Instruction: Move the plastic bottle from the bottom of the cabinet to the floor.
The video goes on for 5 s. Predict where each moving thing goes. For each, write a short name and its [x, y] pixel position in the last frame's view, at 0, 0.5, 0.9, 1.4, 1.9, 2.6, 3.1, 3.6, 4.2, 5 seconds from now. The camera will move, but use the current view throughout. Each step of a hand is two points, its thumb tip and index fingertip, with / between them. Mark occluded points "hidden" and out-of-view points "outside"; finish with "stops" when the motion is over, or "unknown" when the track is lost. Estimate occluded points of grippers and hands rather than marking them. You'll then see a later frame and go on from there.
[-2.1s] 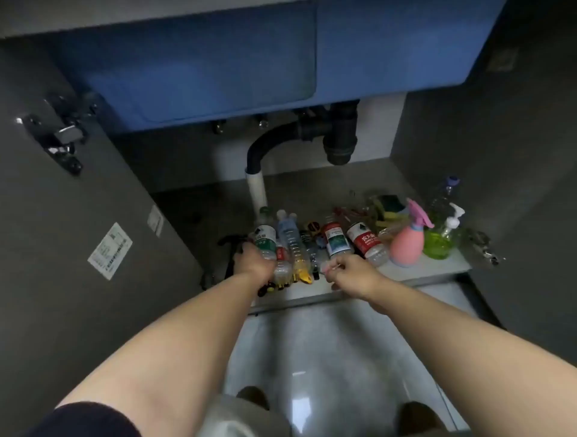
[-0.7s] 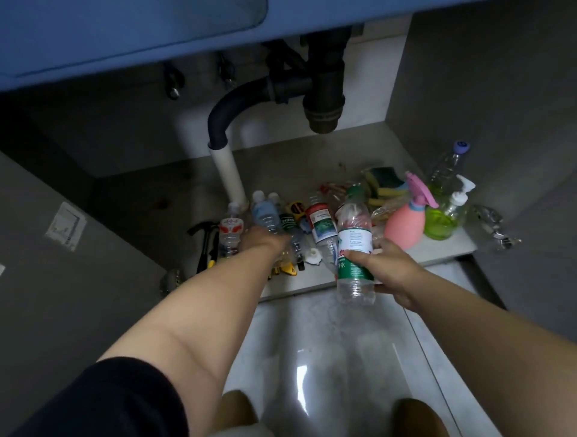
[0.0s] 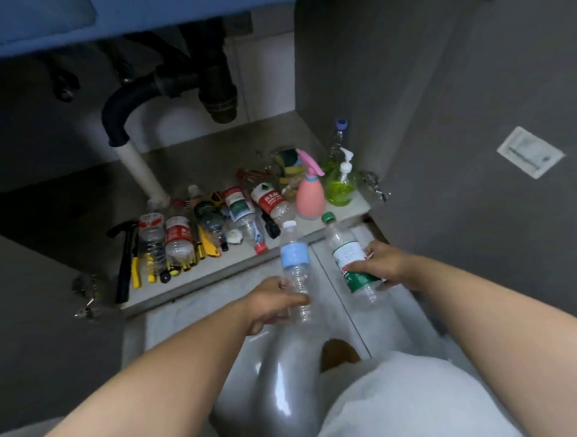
green-capped bottle with green and white label: [350, 258] [372, 262] [374, 267] [375, 247] stops
clear bottle with light blue label: [297, 268] [338, 277] [342, 270] [350, 246] stops
white-capped bottle with dark green label: [209, 216] [209, 216] [209, 216] [209, 216] [209, 216] [209, 216] [206, 215] [240, 218] [292, 297] [307, 283]
red-capped bottle with landscape picture label: [242, 211] [242, 211] [242, 211] [242, 211] [242, 211] [249, 214] [249, 216] [284, 197] [345, 272] [333, 284]
left hand: [310, 301]/[303, 289] [359, 292]/[338, 278] [358, 289]/[332, 269] [371, 275]/[360, 256] [268, 258]/[276, 258] [224, 221]/[209, 202] [224, 227]/[213, 210] [246, 242]/[237, 215] [304, 329]/[287, 295] [319, 303]/[299, 279]
right hand: [346, 269]/[362, 259] [373, 284]/[387, 269] [379, 293]/[408, 294] [388, 282]/[404, 283] [311, 264]/[310, 265] [248, 252]/[259, 249] [242, 254]/[254, 254] [307, 225]/[310, 229] [338, 238]/[347, 242] [333, 309]/[339, 279]

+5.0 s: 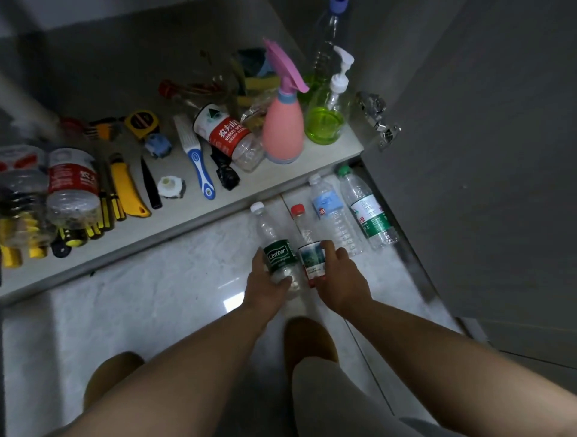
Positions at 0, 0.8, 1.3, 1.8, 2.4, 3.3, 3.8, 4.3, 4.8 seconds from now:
white-capped bottle with dark green label: [278, 251] [307, 230] [314, 230] [313, 242] [313, 242] [313, 242] [313, 242] [313, 242] [286, 240]
red-capped bottle with landscape picture label: [310, 248] [323, 215] [333, 210] [326, 222] stops
white-capped bottle with white and orange label: [22, 189] [22, 189] [22, 189] [22, 189] [22, 175] [282, 237] [324, 224] [319, 219] [306, 226]
red-capped bottle with red and white label: [72, 178] [72, 178] [72, 178] [72, 178] [74, 172] [349, 229] [359, 212] [355, 210] [351, 196]
left hand: [292, 277]/[267, 245] [313, 254]/[294, 219] [310, 252]/[308, 223] [135, 202]/[150, 196] [42, 197]/[22, 198] [286, 276]/[276, 259] [353, 241]/[330, 230] [339, 243]/[323, 224] [303, 250]/[281, 227]
right hand: [309, 282]/[319, 244] [331, 269]/[331, 226] [340, 262]/[336, 224] [256, 216]/[247, 215] [31, 190]/[97, 163] [339, 267]/[349, 244] [361, 239]/[384, 221] [358, 234]/[377, 216] [328, 263]/[324, 240]

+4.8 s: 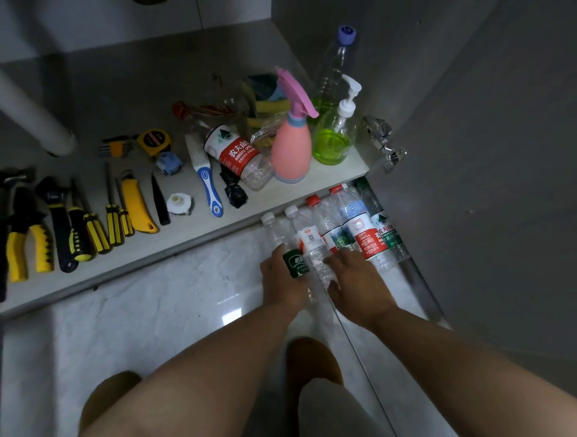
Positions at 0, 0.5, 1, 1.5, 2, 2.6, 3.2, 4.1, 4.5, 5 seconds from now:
white-capped bottle with white and orange label: [312, 245] [310, 245] [312, 257] stops
red-capped bottle with red and white label: [230, 150] [230, 150] [230, 150] [222, 154] [244, 160] [245, 152] [340, 248] [330, 242] [334, 245] [334, 245]
red and yellow battery package: [212, 112] [212, 112] [212, 112] [212, 112] [204, 116] [212, 98] [293, 227] [300, 251] stops
left hand: [309, 269]/[287, 245] [295, 274]/[271, 244] [194, 201]/[208, 191] [186, 178]/[187, 167] [196, 125]/[196, 109] [209, 100]/[209, 87] [293, 229]/[301, 210] [288, 277]/[320, 258] [208, 271]/[229, 250] [58, 295]/[74, 276]
right hand: [334, 283]/[330, 259] [319, 284]/[313, 259] [241, 182]/[247, 146] [227, 181]/[242, 145] [240, 187]/[250, 167] [244, 170]/[245, 159] [340, 277]/[359, 242] [328, 267]/[352, 237] [307, 260]/[308, 235] [174, 226]/[184, 217]

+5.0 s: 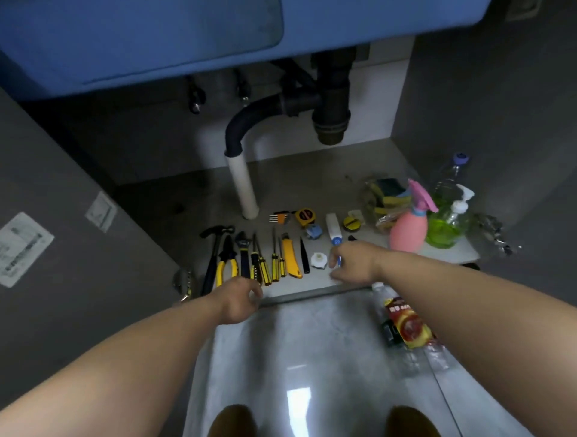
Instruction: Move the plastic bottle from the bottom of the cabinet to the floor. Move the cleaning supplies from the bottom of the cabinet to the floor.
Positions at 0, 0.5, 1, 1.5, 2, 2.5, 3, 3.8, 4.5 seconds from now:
pink spray bottle: [409, 226] [408, 227] [385, 258] [371, 267] [392, 271] [446, 319] [435, 341] [489, 401] [480, 385]
pump bottle of green soap: [446, 226] [446, 226] [446, 226] [441, 224] [470, 262] [553, 416] [522, 383] [525, 380] [525, 380]
left hand: [257, 302]/[262, 294] [365, 262]/[369, 251] [409, 265]/[394, 235] [390, 244]/[370, 237] [428, 252]/[420, 241] [500, 308]/[489, 296] [480, 332]/[477, 309] [461, 330]/[467, 307] [437, 320]/[445, 313]
right hand: [334, 272]/[337, 267] [419, 201]/[441, 194] [413, 221]/[406, 230] [446, 204]/[449, 200] [514, 228]/[508, 237] outside/[576, 402] [556, 385]/[556, 385] [528, 408]/[526, 401] [507, 389]/[516, 377]

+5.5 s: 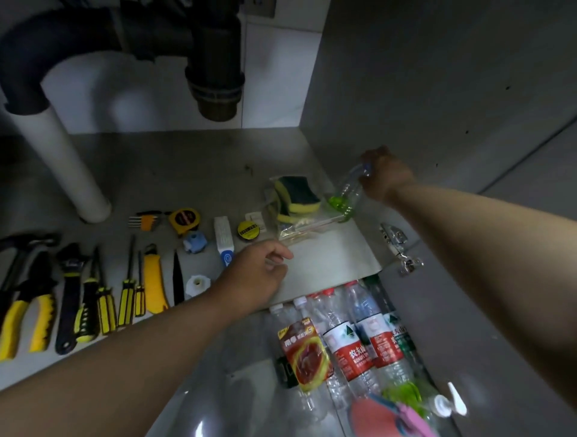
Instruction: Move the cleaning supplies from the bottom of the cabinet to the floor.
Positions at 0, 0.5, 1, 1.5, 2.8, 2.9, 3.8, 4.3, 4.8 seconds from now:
blue-capped bottle with green liquid: [351, 191] [344, 211] [249, 206] [276, 202] [385, 361] [358, 359] outside outside outside
bag of green and yellow sponges: [296, 204] [296, 204] [296, 204] [300, 202] outside outside outside stops
left hand: [283, 266]/[294, 258] [326, 281]/[293, 218] [272, 226]/[252, 223] [299, 212]/[300, 216] outside/[392, 394] outside/[361, 384] outside [269, 434]/[280, 384] [194, 394]/[202, 361]
right hand: [362, 175]/[364, 156] [343, 149]/[353, 153] [312, 188]/[324, 199] [296, 214]/[303, 216] outside outside outside outside/[375, 432] outside

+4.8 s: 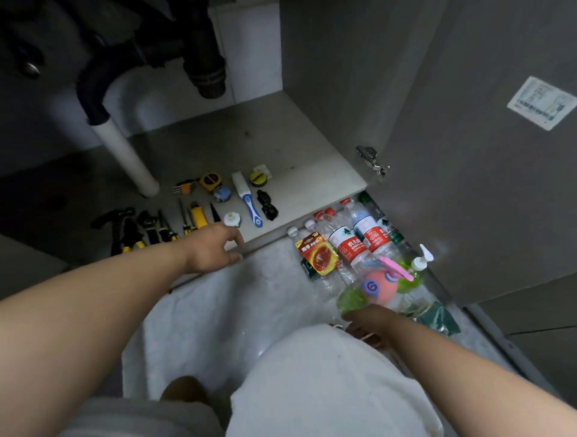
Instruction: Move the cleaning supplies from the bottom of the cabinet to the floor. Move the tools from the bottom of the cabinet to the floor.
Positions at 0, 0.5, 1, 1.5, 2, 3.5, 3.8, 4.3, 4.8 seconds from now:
small white tape roll: [232, 219] [232, 219] [236, 220] [235, 198] [240, 220] [261, 284] [268, 285] [267, 284] hidden
small blue tape roll: [222, 194] [222, 194] [222, 194] [226, 200] [230, 207] [245, 269] [235, 266] stops
small black plastic part: [267, 205] [267, 205] [264, 198] [256, 178] [271, 242] [260, 251] stops
round yellow-topped tape roll: [259, 178] [259, 178] [259, 178] [256, 186] [264, 253] [253, 256] stops
blue and white brush: [247, 198] [247, 198] [247, 198] [247, 198] [247, 198] [247, 198] [247, 198] [244, 193] [235, 259]
left hand: [242, 256]/[243, 245] [233, 237]/[241, 215] [236, 224]/[238, 213] [234, 203]/[233, 193] [244, 228]/[239, 216] [249, 287]/[247, 257] [214, 259]/[221, 255] [162, 245]/[152, 242] [177, 238]/[168, 252]
right hand: [341, 318]/[349, 330] [282, 223]/[281, 222] [261, 207]/[270, 198] [253, 188]/[258, 174] [263, 259]/[268, 251] [266, 292]/[253, 274] [273, 286]/[268, 277] [246, 211]/[256, 198] [245, 284]/[246, 271]

